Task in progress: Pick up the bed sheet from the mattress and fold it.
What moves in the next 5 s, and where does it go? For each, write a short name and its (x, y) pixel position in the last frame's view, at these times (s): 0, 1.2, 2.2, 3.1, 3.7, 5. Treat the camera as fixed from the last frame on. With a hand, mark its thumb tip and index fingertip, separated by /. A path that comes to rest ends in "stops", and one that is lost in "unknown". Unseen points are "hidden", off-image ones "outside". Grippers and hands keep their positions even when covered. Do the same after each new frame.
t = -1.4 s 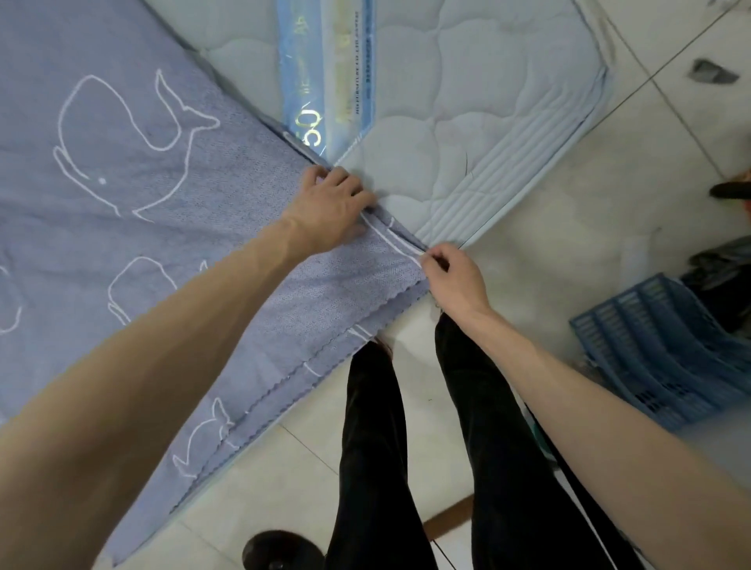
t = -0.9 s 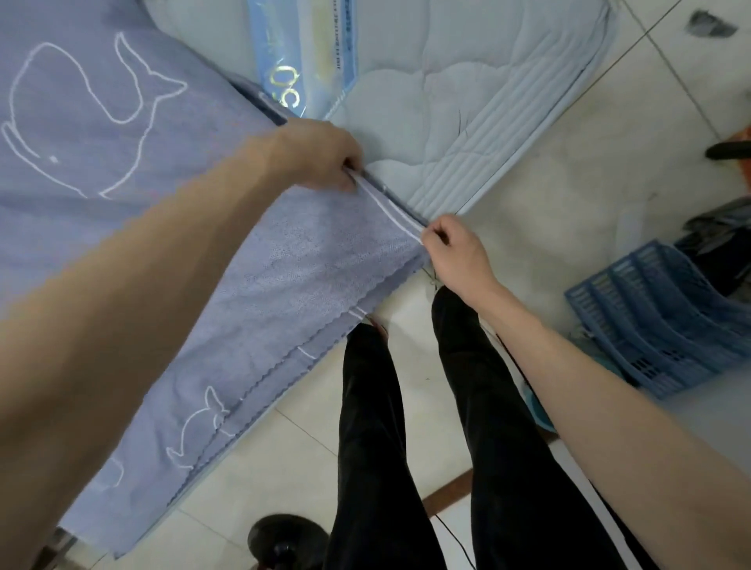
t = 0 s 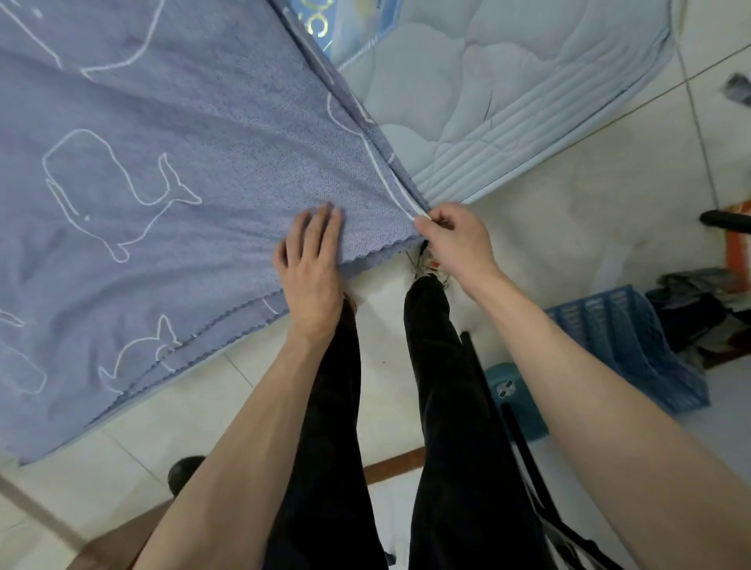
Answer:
purple whale-print bed sheet: (117, 159) (159, 171) (135, 123) (166, 97) (140, 104) (102, 105)
left hand: (322, 252)/(334, 211) (347, 274)/(357, 272) (393, 177)/(414, 140) (346, 112)/(339, 87) (307, 56)/(303, 25) outside
right hand: (418, 221)/(427, 236) (442, 233)/(446, 238) (447, 238)/(453, 241) (455, 233)/(452, 224) (459, 234)/(449, 226) (451, 226)/(445, 231)

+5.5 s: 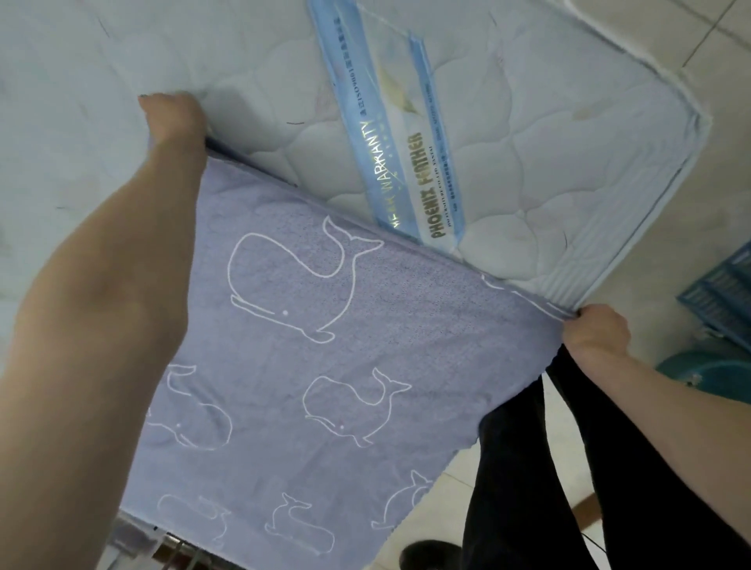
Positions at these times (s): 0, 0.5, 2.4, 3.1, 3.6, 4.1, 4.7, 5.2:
purple whale-print bed sheet: (311, 370) (306, 371) (288, 338) (251, 381) (255, 345) (235, 340) (274, 344) (264, 320)
right hand: (580, 326)/(580, 330) (573, 330)/(580, 335) (557, 309)/(577, 303) (172, 70)/(184, 46) (187, 56)/(158, 54) (157, 25)/(156, 43) outside/(168, 27) outside/(198, 7)

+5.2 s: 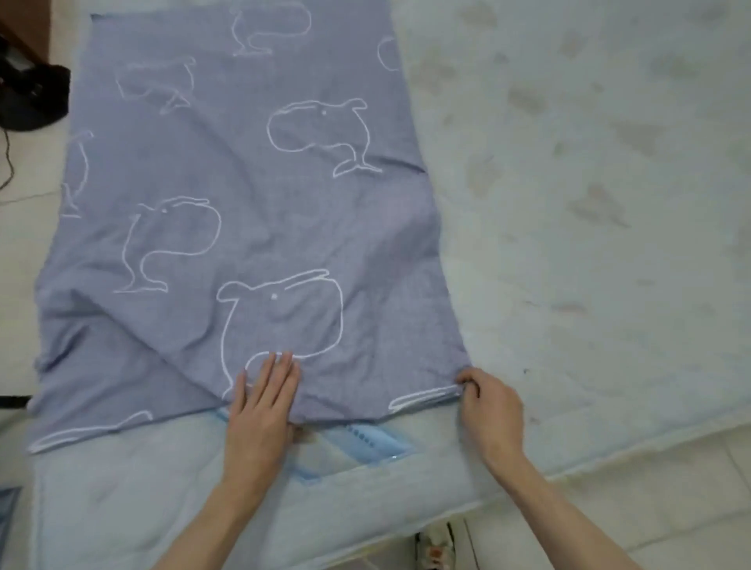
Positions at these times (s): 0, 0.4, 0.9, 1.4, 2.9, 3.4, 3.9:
purple whale-print bed sheet: (241, 206) (242, 206) (209, 230) (233, 250) hidden hidden hidden
left hand: (284, 422)/(299, 377) (238, 372)/(262, 313) (252, 421)/(274, 368) (249, 480)/(270, 440) unknown
right hand: (474, 378)/(456, 370) (493, 272)/(465, 258) (484, 343)/(460, 332) (479, 412)/(462, 403) unknown

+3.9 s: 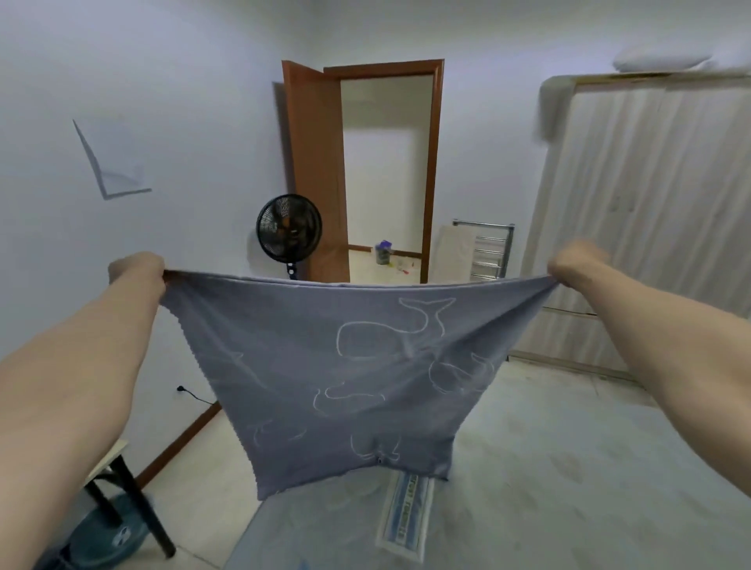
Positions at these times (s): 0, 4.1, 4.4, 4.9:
purple whale-print bed sheet: (358, 382) outside outside outside
left hand: (151, 255)/(144, 257) outside outside outside
right hand: (553, 267)/(550, 275) (588, 549)/(592, 552) (543, 536)/(540, 535) (557, 554)/(561, 542)

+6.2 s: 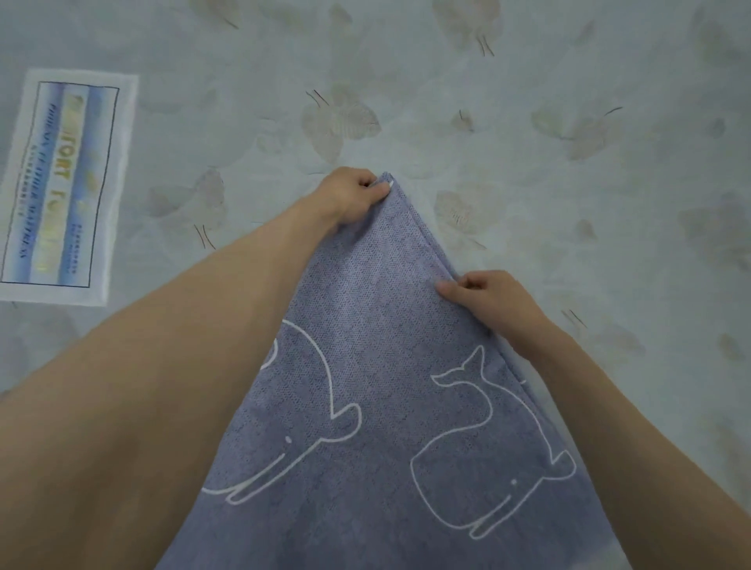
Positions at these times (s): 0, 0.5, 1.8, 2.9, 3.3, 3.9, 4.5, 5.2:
purple whale-print bed sheet: (282, 452) (291, 460) (334, 465) (308, 469) (261, 491) (111, 552) (56, 470) (79, 458)
left hand: (388, 183)/(383, 199) (402, 178)/(391, 182) (419, 176)/(412, 185) (272, 412)/(253, 372) outside outside outside outside
right hand: (437, 281)/(455, 308) (542, 477)/(562, 483) (613, 493)/(630, 530) (487, 277)/(495, 281) (289, 315)/(296, 278) outside outside outside

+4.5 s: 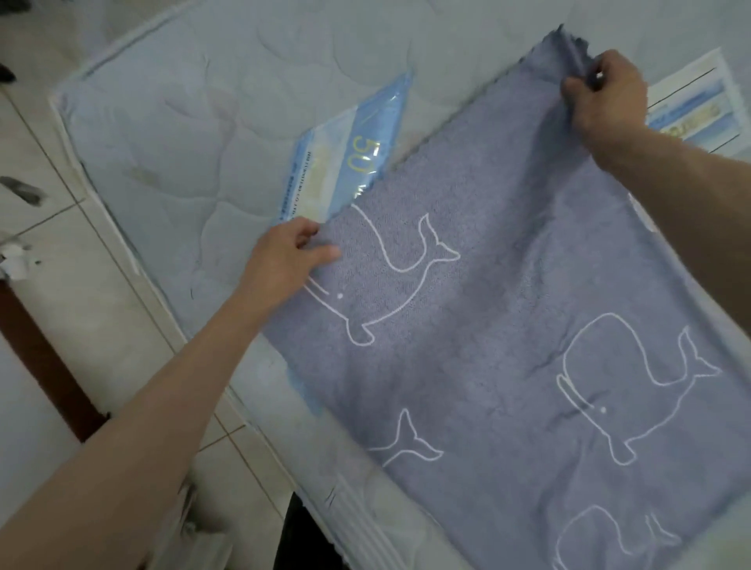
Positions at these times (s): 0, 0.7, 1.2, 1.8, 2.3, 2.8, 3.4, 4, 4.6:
purple whale-print bed sheet: (534, 347) (506, 332) (501, 313) (497, 309) (509, 306) (507, 336) (552, 376) (581, 413) (575, 399)
left hand: (339, 249)/(327, 237) (379, 295)/(358, 254) (337, 277)/(312, 235) (433, 385)/(412, 337) (466, 419)/(449, 371) (502, 519)/(517, 473) outside/(541, 565) outside outside
right hand: (573, 81)/(582, 84) (470, 200)/(479, 151) (366, 283)/(340, 237) (436, 364)/(428, 314) (631, 254)/(667, 210) (734, 294)/outside outside (737, 447)/outside (748, 451)/outside

